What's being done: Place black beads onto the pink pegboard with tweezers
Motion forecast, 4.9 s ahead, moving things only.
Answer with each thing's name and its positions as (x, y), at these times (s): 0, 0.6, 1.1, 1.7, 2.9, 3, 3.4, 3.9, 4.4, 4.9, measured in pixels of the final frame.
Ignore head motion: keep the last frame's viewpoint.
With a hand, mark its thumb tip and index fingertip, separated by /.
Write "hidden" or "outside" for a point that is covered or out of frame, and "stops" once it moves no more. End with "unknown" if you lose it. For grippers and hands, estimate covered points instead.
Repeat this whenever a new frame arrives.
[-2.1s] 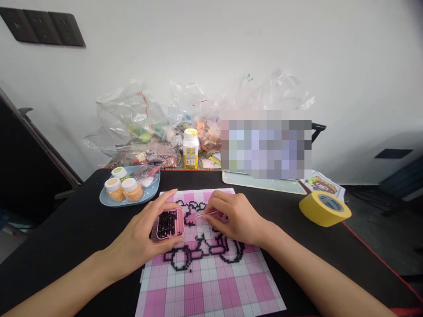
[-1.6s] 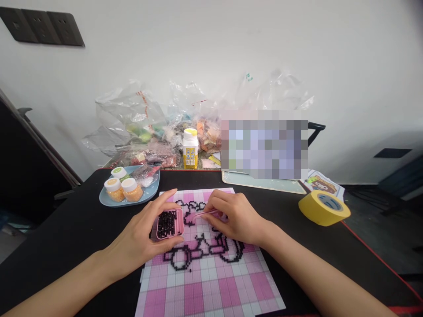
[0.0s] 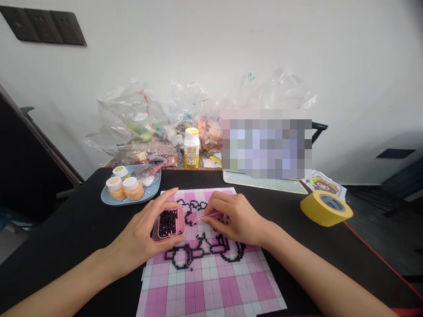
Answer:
pink tweezers: (207, 216) (207, 216) (208, 215) (209, 214) (209, 213) (209, 214) (207, 216) (207, 216) (197, 220) (197, 222)
right hand: (204, 217)/(207, 219) (205, 217)/(209, 219) (205, 217)/(209, 218) (207, 215)/(211, 217) (207, 214)/(210, 216) (206, 216)/(210, 217) (203, 219)/(205, 220) (203, 219)/(205, 219) (201, 221)/(194, 221) (199, 223)/(193, 222)

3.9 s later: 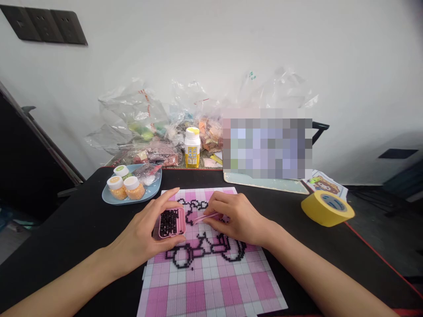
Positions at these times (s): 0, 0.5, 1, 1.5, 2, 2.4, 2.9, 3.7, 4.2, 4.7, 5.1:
pink tweezers: (208, 216) (198, 219) (198, 221) (197, 222) (199, 218) (208, 214) stops
right hand: (204, 218)/(206, 218) (202, 221)/(195, 220) (200, 222)/(194, 222) (200, 223)/(194, 222) (202, 219)/(197, 220) (205, 216)/(208, 217) stops

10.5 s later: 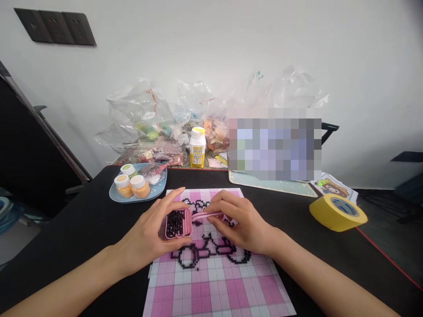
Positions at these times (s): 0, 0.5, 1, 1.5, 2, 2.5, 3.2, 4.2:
right hand: (211, 217)/(204, 216) (207, 216)/(200, 214) (207, 216)/(200, 214) (207, 216)/(200, 214) (207, 215)/(200, 215) (212, 212)/(211, 213) (209, 220)/(212, 220) (210, 220)/(211, 219)

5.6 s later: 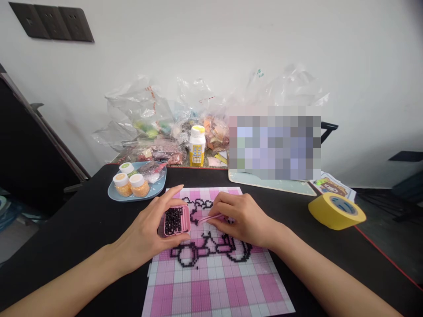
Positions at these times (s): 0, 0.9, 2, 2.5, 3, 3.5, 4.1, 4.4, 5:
pink tweezers: (211, 217) (202, 223) (210, 218) (209, 218) (210, 218) (210, 217) (203, 215) stops
right hand: (209, 219)/(209, 219) (205, 224)/(200, 223) (207, 220)/(210, 218) (207, 221)/(208, 219) (208, 220)/(208, 218) (208, 220)/(208, 219) (208, 217)/(198, 214) stops

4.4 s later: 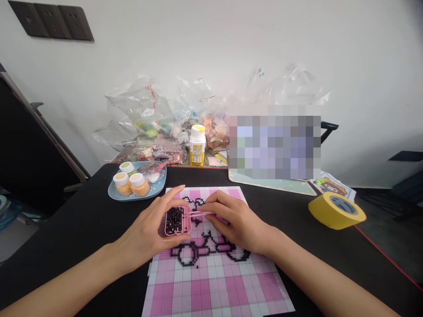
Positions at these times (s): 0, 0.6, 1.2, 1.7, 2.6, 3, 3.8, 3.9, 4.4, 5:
small pink tray of black beads: (177, 220) (177, 220) (175, 220) (157, 207) (157, 217) (162, 216) (158, 216) (157, 215) (153, 215) (153, 217)
pink tweezers: (202, 213) (201, 214) (209, 203) (218, 200) (208, 210) (208, 211) (212, 207) (210, 206) (202, 198) (195, 200)
left hand: (189, 233)/(183, 186) (190, 235)/(184, 187) (188, 232)/(180, 186) (170, 218)/(164, 177) (167, 227)/(167, 192) (172, 227)/(171, 190) (166, 226)/(170, 189) (166, 225)/(169, 189) (163, 224)/(167, 190) (160, 227)/(166, 188)
right hand: (208, 214)/(197, 212) (207, 215)/(198, 214) (216, 205)/(208, 204) (217, 201)/(217, 202) (209, 210)/(207, 212) (209, 211)/(207, 214) (211, 207)/(210, 210) (211, 206)/(210, 210) (200, 198)/(202, 204) (192, 200)/(194, 204)

